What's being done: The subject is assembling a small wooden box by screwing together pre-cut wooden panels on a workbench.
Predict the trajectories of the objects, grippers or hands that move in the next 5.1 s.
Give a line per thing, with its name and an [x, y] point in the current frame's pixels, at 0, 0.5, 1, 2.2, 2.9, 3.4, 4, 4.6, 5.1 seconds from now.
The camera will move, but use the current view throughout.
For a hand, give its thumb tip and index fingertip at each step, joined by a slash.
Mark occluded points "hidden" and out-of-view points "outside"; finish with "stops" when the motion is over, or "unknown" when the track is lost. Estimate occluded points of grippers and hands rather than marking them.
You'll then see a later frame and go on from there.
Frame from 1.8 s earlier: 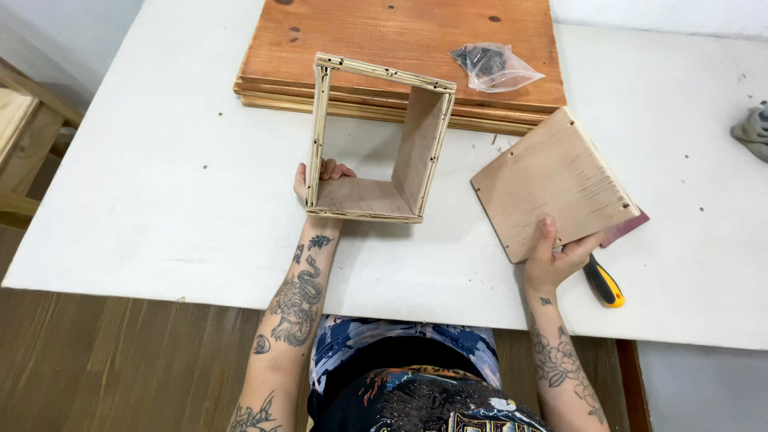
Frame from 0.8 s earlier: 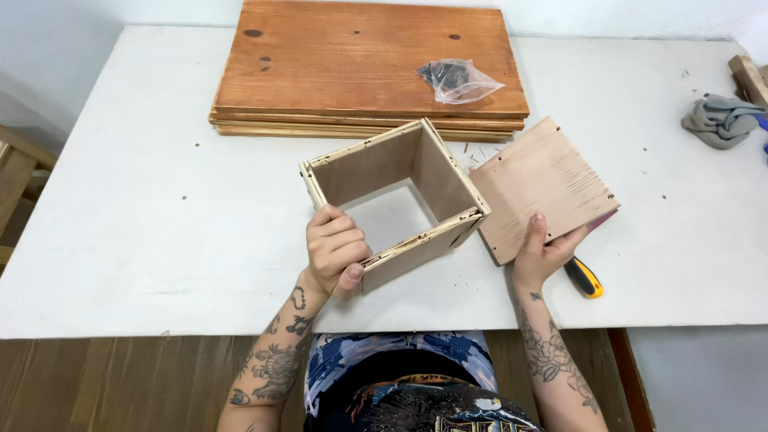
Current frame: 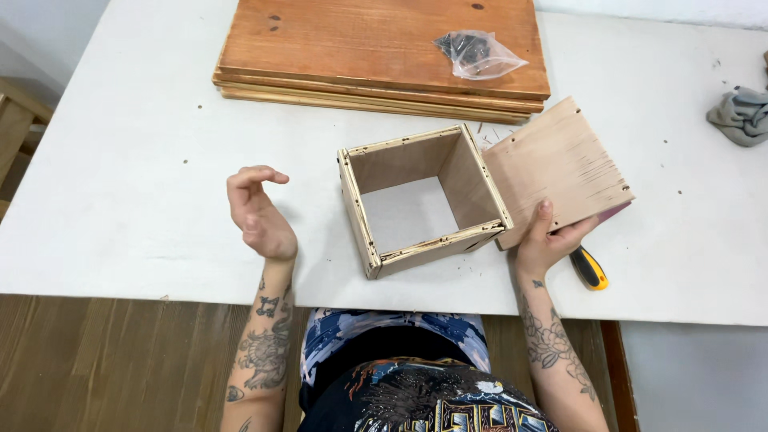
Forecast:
open plywood box frame: [421, 202] [421, 202] [426, 195] [400, 162] [427, 212] [439, 208] [448, 191] stops
plywood panel with drilled holes: [556, 173] [546, 169] [548, 171] [555, 181] [550, 170] [588, 184] [594, 187] [478, 193] [462, 190]
left hand: [247, 222]/[276, 179] [370, 276]/[381, 234] [421, 254]/[392, 251] [281, 154]/[308, 146] [339, 193]/[357, 202] [350, 165]/[365, 175] [361, 158]/[383, 172] [378, 154]/[396, 150] [370, 131]/[417, 125]
right hand: [543, 204]/[596, 199] [525, 204]/[583, 198] [528, 201]/[580, 192] [534, 208]/[591, 200] [540, 211]/[590, 203] [577, 219]/[617, 218] [581, 238]/[626, 241] [487, 249]/[481, 232] [459, 243]/[441, 224]

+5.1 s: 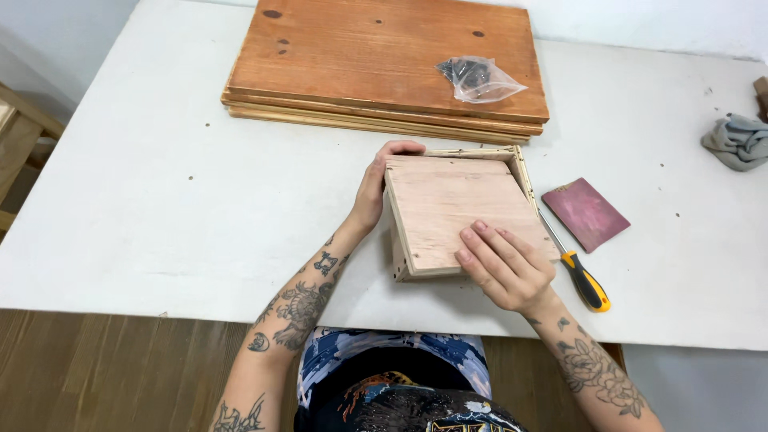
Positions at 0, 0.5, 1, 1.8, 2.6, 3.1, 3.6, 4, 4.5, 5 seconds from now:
open plywood box frame: [454, 217] [455, 217] [452, 214] [464, 215] [460, 215] [466, 218] [486, 224] stops
plywood panel with drilled holes: [468, 214] [467, 206] [455, 199] [469, 188] [463, 195] [471, 199] [493, 204] [488, 207] stops
left hand: [378, 154]/[423, 149] [368, 160]/[407, 150] [374, 156]/[396, 136] [385, 151]/[401, 132] [382, 153]/[400, 138] [384, 168]/[395, 150] [429, 263]/[415, 228] [433, 266]/[416, 229] [434, 266]/[417, 230] [418, 128]/[449, 121]
right hand: [465, 266]/[447, 246] [456, 265]/[435, 247] [501, 258]/[531, 234] [564, 245]/[549, 195] [536, 254]/[547, 214] [544, 258]/[553, 225] [561, 173]/[550, 147] [558, 175]/[539, 150] [564, 174]/[540, 148] [593, 175]/[566, 156]

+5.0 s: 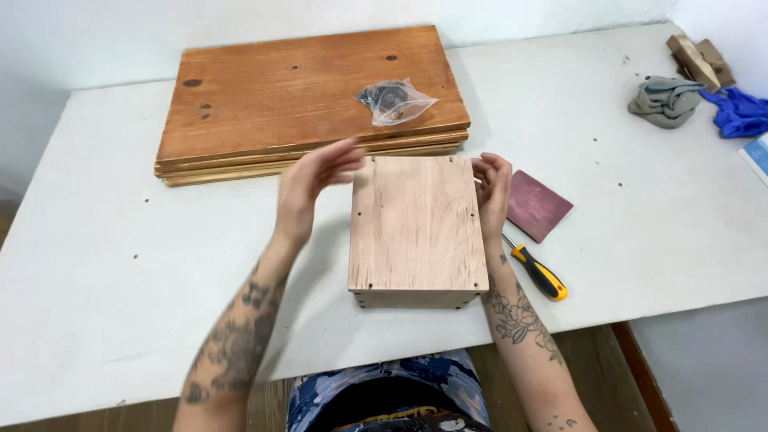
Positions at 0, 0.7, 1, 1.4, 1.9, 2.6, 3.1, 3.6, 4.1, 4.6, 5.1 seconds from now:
plywood panel with drilled holes: [416, 222] [416, 222] [416, 222] [416, 222] [416, 222] [416, 222] [382, 247] [408, 224] [407, 218] [412, 215] [427, 226]
small dark screw: hidden hidden hidden hidden [407, 98] [373, 142] [299, 186] [355, 267] [340, 205] [328, 155] [348, 298]
left hand: [318, 163]/[354, 149] [427, 102]/[408, 101] [398, 98]/[399, 95] [398, 109]/[398, 112] [393, 104]/[392, 105] [373, 145]/[362, 153] [305, 193]/[295, 203] [354, 267]/[349, 275] [334, 165]/[334, 173] [334, 164]/[335, 170] [348, 303]/[346, 309]
right hand: [507, 168]/[483, 155] [489, 173]/[487, 171] [484, 174]/[482, 172] [481, 174]/[480, 173] [494, 170]/[494, 166] [438, 360]/[434, 345] [404, 351]/[435, 288] [464, 278]/[476, 227] [469, 277]/[479, 235] [487, 253]/[485, 221] [475, 169]/[458, 158]

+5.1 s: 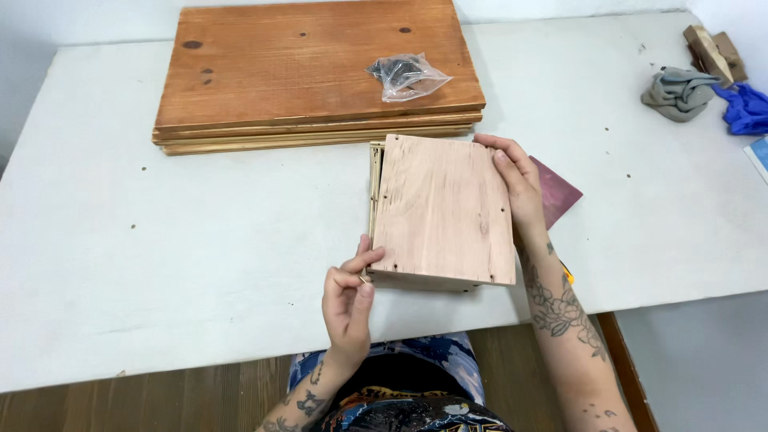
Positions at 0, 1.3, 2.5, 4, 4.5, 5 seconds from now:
plywood panel with drilled holes: [443, 209] [428, 200] [427, 202] [430, 211] stops
yellow and black screwdriver: [564, 271] [564, 271] [564, 271] [564, 271] [564, 271] [538, 248]
left hand: [364, 283]/[362, 290] [362, 265]/[361, 267] [359, 266]/[354, 266] [370, 274]/[375, 273] [378, 268]/[381, 267] [398, 274]/[393, 270]
right hand: [497, 151]/[479, 139] [479, 149]/[470, 138] [480, 151]/[472, 144] [523, 266]/[524, 242] [563, 285]/[570, 264] [541, 273]/[546, 254]

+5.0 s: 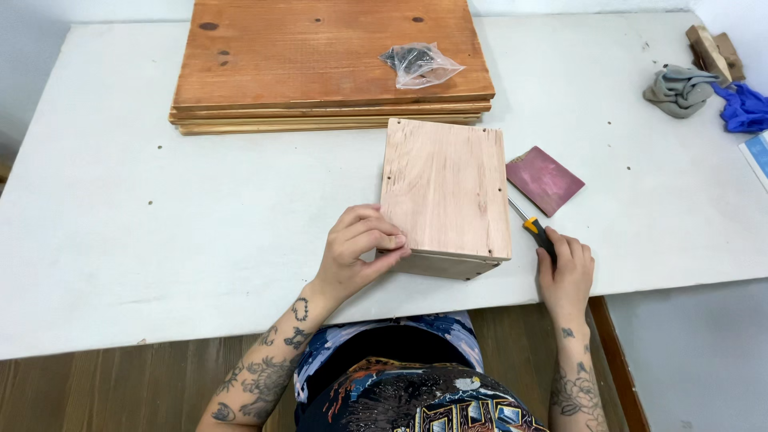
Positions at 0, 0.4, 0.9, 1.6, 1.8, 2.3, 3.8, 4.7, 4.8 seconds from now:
yellow and black screwdriver: [539, 234] [538, 236] [643, 233] [527, 188] [502, 173] [503, 166] [486, 213] [445, 207] [438, 213]
small dark screw: hidden hidden hidden hidden hidden hidden [407, 238] [394, 246] [392, 247]
right hand: [541, 257]/[547, 239] [539, 255]/[548, 238] [645, 251]/[666, 250] [551, 200]/[551, 195] [521, 182]/[525, 178] [526, 175]/[521, 174] [485, 204]/[551, 173] [431, 203]/[478, 159] [431, 235]/[464, 170]

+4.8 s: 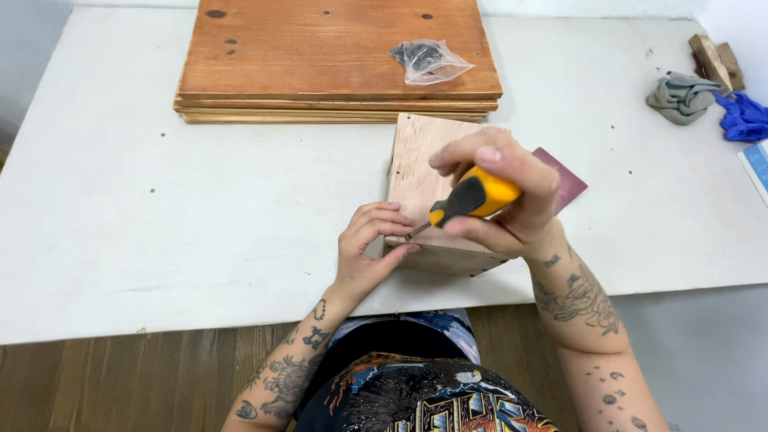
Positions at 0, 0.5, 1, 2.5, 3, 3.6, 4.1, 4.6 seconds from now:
yellow and black screwdriver: [456, 205] [461, 196] [443, 184] [431, 181] [447, 183] [455, 197] [446, 185] [450, 160]
small dark screw: [408, 238] [412, 234] [412, 235] [411, 230] [405, 212] [414, 217] [417, 204] [416, 198]
left hand: [420, 245]/[410, 232] [418, 245]/[408, 222] [415, 245]/[406, 226] [415, 245]/[404, 225] [414, 248]/[403, 228] [412, 254]/[390, 235] stops
right hand: [446, 228]/[486, 161] [452, 184]/[480, 141] [412, 184]/[455, 125] [419, 189]/[438, 130] [436, 202]/[459, 167] [429, 183]/[454, 158] [443, 210]/[457, 155] [415, 181]/[437, 184]

